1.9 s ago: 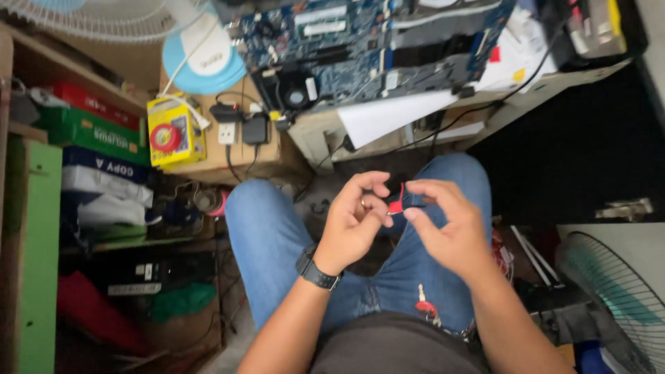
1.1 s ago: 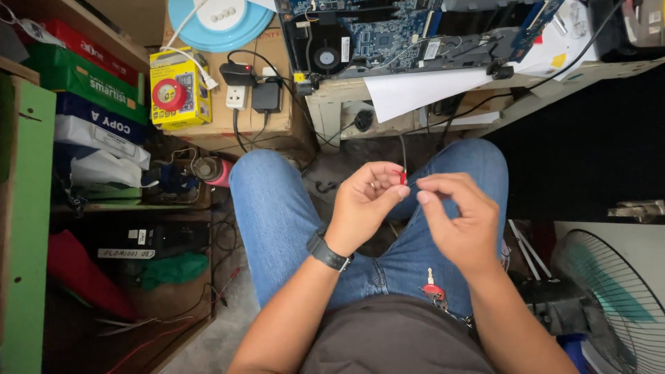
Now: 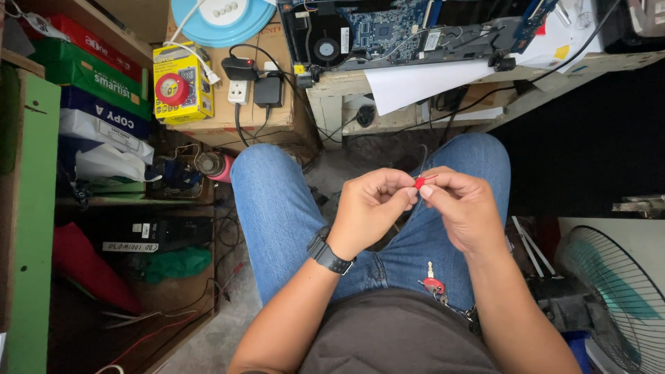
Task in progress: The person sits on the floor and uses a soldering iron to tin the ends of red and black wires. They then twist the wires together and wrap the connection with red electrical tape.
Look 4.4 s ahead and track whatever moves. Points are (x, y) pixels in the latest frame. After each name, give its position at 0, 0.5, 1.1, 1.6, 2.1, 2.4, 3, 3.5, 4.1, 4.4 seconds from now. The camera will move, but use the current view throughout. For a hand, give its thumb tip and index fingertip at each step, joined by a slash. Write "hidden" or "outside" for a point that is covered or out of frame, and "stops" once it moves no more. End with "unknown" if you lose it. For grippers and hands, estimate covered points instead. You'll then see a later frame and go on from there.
thin black cable: (424, 160) hidden hidden hidden (416, 161) (416, 159) (409, 156) (422, 161) (431, 166) (430, 170)
left hand: (413, 191)/(415, 183) (412, 190)/(411, 183) (408, 188)/(415, 184) (405, 189)/(410, 187) (408, 186)/(415, 185) (409, 186)/(411, 176) (404, 187)/(399, 165) (412, 192)/(407, 171) (413, 194)/(412, 179) (413, 195)/(417, 185)

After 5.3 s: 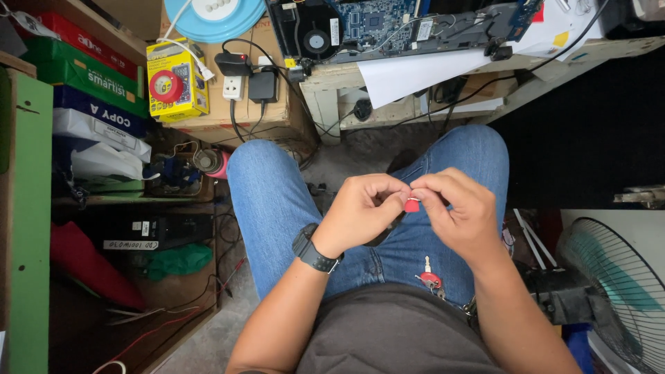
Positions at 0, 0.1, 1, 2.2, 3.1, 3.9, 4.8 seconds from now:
piece of red electrical tape: (412, 206) (411, 208) (414, 203) (391, 191) (415, 203) (419, 199) (423, 194)
thin black cable: hidden hidden (438, 195) hidden hidden (424, 173) (438, 174)
left hand: (400, 198)/(411, 197) (398, 202)/(411, 204) (402, 196)/(414, 194) (387, 181)/(393, 171) (417, 212)/(410, 182) (421, 209)/(415, 185) (417, 202)/(415, 187)
right hand: (414, 186)/(410, 190) (414, 188)/(409, 192) (475, 156)/(470, 161) (573, 23)/(579, 5) (438, 199)/(439, 195) (442, 193)/(439, 182) (428, 193)/(423, 186)

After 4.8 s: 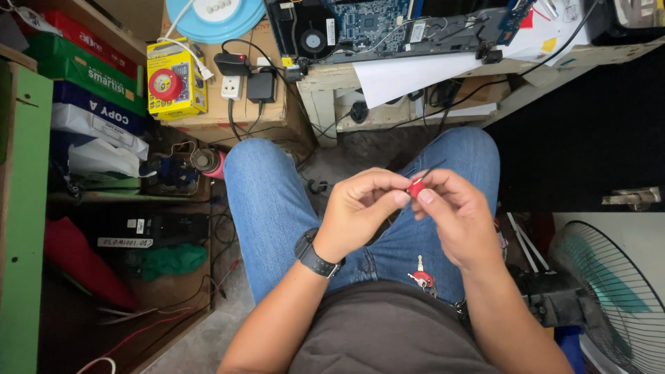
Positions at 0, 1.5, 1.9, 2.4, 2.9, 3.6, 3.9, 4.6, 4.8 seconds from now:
piece of red electrical tape: (416, 189) (405, 196) (405, 197) (400, 191) (401, 193) (400, 193) (401, 194) (399, 183) (398, 182)
thin black cable: (430, 169) (407, 164) (406, 167) (409, 165) (406, 166) (398, 164) (395, 165) (387, 158) (388, 156)
left hand: (409, 196)/(408, 182) (397, 198)/(396, 168) (395, 198)/(399, 173) (390, 181)/(401, 174) (395, 186)/(399, 175) (391, 191)/(398, 187) (391, 194)/(395, 191) (390, 184)/(392, 183) (391, 181)/(391, 181)
right hand: (420, 189)/(416, 182) (411, 196)/(408, 194) (409, 196)/(407, 194) (397, 193)/(395, 193) (401, 192)/(400, 194) (404, 193)/(401, 195) (406, 195)/(403, 196) (405, 184)/(402, 189) (404, 184)/(404, 189)

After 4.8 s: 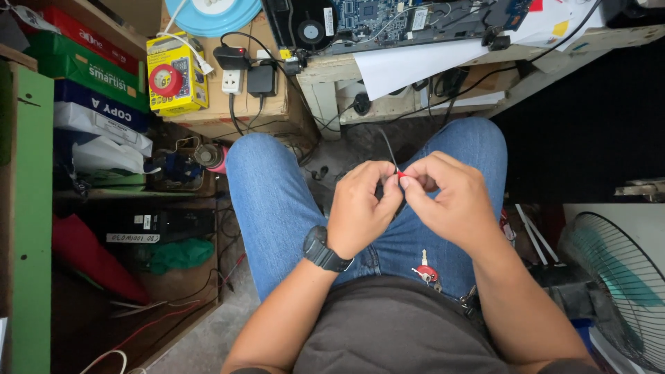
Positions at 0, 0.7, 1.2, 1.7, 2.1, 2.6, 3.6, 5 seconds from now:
right hand: (407, 178)/(407, 183) (407, 181)/(405, 183) (410, 177)/(406, 175) (411, 179)/(407, 179) (408, 178)/(405, 180) (411, 179)/(409, 179) (410, 175)/(408, 173) (406, 183)/(409, 148)

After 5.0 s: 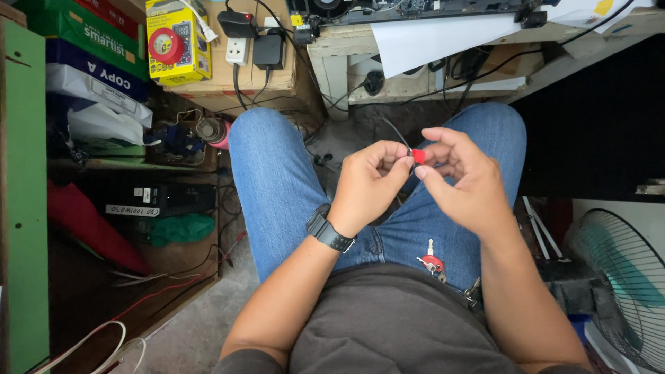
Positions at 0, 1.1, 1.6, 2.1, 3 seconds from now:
piece of red electrical tape: (419, 156) (424, 160) (440, 162) (445, 169) (448, 175)
thin black cable: (398, 132) (402, 137) (419, 137) (426, 143) (432, 149)
left hand: (407, 160)/(409, 158) (411, 162)/(409, 159) (426, 168)/(426, 165) (432, 176)/(431, 171) (436, 182)/(436, 177)
right hand: (420, 169)/(426, 132) (430, 163)/(430, 136) (441, 168)/(452, 132) (443, 177)/(457, 135) (444, 182)/(463, 138)

